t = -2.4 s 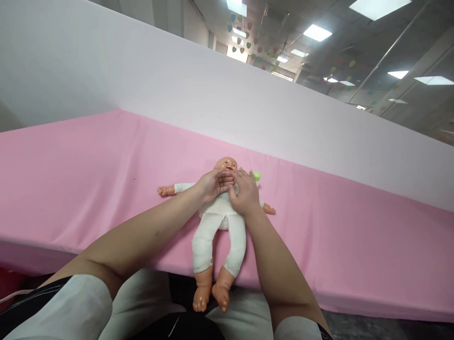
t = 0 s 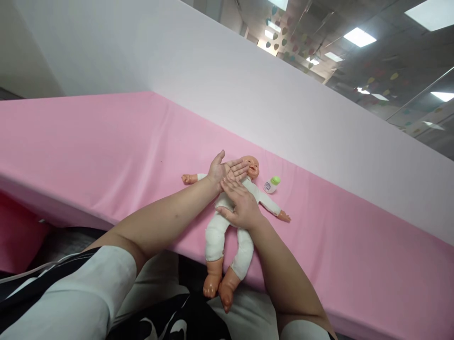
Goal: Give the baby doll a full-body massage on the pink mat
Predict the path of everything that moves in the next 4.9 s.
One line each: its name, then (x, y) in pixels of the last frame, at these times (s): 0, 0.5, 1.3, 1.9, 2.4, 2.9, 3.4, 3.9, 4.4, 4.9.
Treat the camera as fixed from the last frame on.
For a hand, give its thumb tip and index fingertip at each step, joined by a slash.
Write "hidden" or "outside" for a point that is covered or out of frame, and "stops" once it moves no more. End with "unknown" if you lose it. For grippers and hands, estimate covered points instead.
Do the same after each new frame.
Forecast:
left hand: (225, 150)/(244, 159) (237, 159)/(257, 168) (227, 150)/(244, 157) (241, 162)/(247, 168) (236, 178)/(238, 180) (237, 178)/(238, 179) (241, 193)/(244, 193) (249, 212)/(258, 211) (236, 181)/(241, 178) (235, 180)/(239, 180)
right hand: (218, 206)/(221, 180) (221, 201)/(233, 171) (221, 203)/(225, 178) (241, 189)/(239, 181) (244, 202)/(239, 191) (224, 226)/(221, 199) (255, 193)/(251, 185) (256, 193)/(252, 189) (246, 199)/(244, 188) (220, 234)/(219, 200)

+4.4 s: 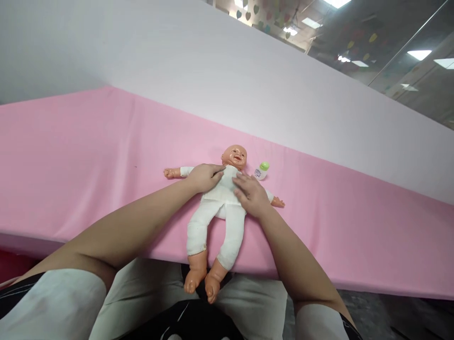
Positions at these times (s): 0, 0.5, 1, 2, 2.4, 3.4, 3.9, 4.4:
left hand: (223, 173)/(228, 170) (222, 173)/(227, 172) (226, 179)/(230, 178) (222, 172)/(225, 171) (221, 174)/(226, 171) (244, 214)/(253, 210) (224, 173)/(228, 167) (223, 171)/(226, 169)
right hand: (235, 191)/(232, 180) (212, 233)/(206, 197) (243, 183)/(240, 176) (232, 199)/(227, 186) (210, 230)/(204, 201) (248, 184)/(243, 181) (246, 184)/(241, 176) (212, 223)/(206, 199)

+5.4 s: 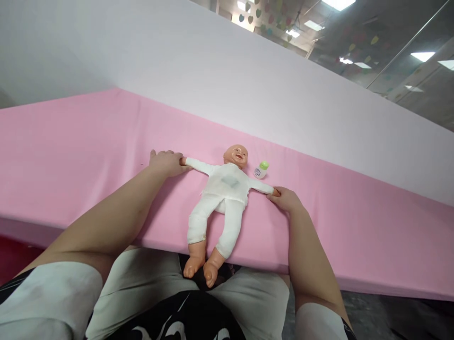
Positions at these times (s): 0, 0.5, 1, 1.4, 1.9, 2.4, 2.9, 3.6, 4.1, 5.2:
left hand: (193, 167)/(182, 163) (190, 158)/(186, 153) (186, 157)/(186, 153) (187, 157)/(186, 153) (189, 154)/(186, 154) (190, 158)/(190, 153) (190, 155)/(188, 155) (191, 159)/(188, 155) (189, 155)/(189, 155) (188, 155)/(189, 155)
right hand: (267, 196)/(270, 193) (275, 183)/(277, 187) (277, 186)/(278, 182) (276, 188)/(278, 181) (277, 183)/(276, 185) (275, 188)/(277, 184) (279, 181)/(278, 188) (274, 189)/(277, 186) (279, 181)/(278, 185) (278, 182)/(278, 184)

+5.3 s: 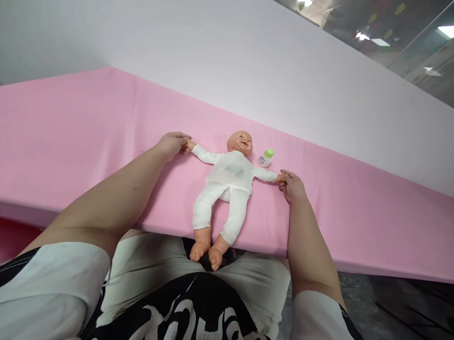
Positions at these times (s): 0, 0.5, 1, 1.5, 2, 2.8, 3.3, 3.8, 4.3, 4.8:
left hand: (189, 142)/(191, 140) (192, 143)/(190, 140) (190, 142)/(190, 140) (193, 144)/(190, 141) (191, 141)/(190, 141) (194, 141)/(188, 142) (194, 144)/(193, 139) (207, 148)/(202, 142) (218, 177)/(227, 176) (204, 147)/(200, 148)
right hand: (281, 172)/(281, 172) (278, 173)/(283, 177) (281, 172)/(282, 172) (277, 179)/(279, 176) (282, 170)/(281, 176) (278, 171)/(282, 179) (282, 170)/(282, 169) (276, 167)/(283, 161) (246, 187)/(238, 177) (275, 167)/(280, 163)

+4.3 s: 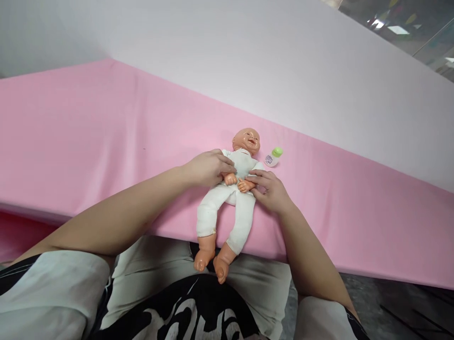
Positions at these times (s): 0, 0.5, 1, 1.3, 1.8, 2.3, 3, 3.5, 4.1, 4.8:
left hand: (224, 177)/(233, 177) (208, 145)/(205, 145) unknown
right hand: (253, 188)/(245, 178) (284, 167)/(288, 163) (281, 171)/(293, 162) (257, 186)/(253, 177) (269, 174)/(274, 161) (280, 170)/(287, 166) (257, 186)/(249, 179) (286, 167)/(295, 160) (280, 167)/(290, 161) (265, 174)/(268, 163)

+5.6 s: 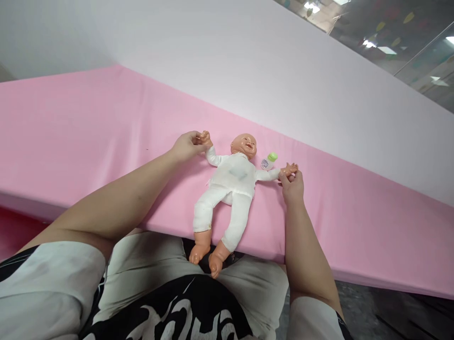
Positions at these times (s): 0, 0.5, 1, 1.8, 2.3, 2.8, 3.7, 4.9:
left hand: (209, 150)/(205, 142) (223, 175)/(231, 172) (221, 158)/(222, 151) (216, 152)/(213, 146) (223, 178)/(226, 177) (207, 145)/(203, 139) (222, 179)/(229, 176) (206, 158)/(207, 149)
right hand: (279, 173)/(286, 168) (252, 187)/(250, 179) (272, 172)/(278, 164) (275, 174)/(285, 163) (251, 188)/(245, 180) (283, 172)/(291, 167) (247, 190)/(245, 182) (278, 174)/(292, 170)

